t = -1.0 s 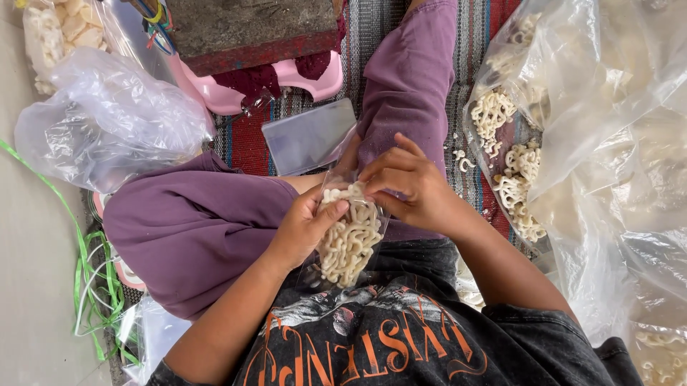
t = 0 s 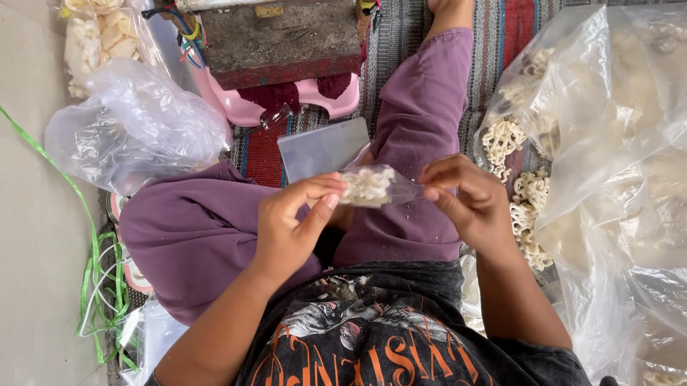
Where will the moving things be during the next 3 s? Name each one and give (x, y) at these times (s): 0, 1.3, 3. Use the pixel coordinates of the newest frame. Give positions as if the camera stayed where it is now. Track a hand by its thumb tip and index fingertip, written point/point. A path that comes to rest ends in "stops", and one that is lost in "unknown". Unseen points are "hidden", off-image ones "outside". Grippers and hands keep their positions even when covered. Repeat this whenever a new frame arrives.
small clear plastic bag of curly white crackers: (369, 188) (294, 72) (589, 299)
left hand: (338, 197)/(343, 198) (242, 10)/(248, 18) (419, 235)/(427, 200)
right hand: (420, 198)/(420, 203) (330, 1)/(331, 7) (625, 325)/(598, 257)

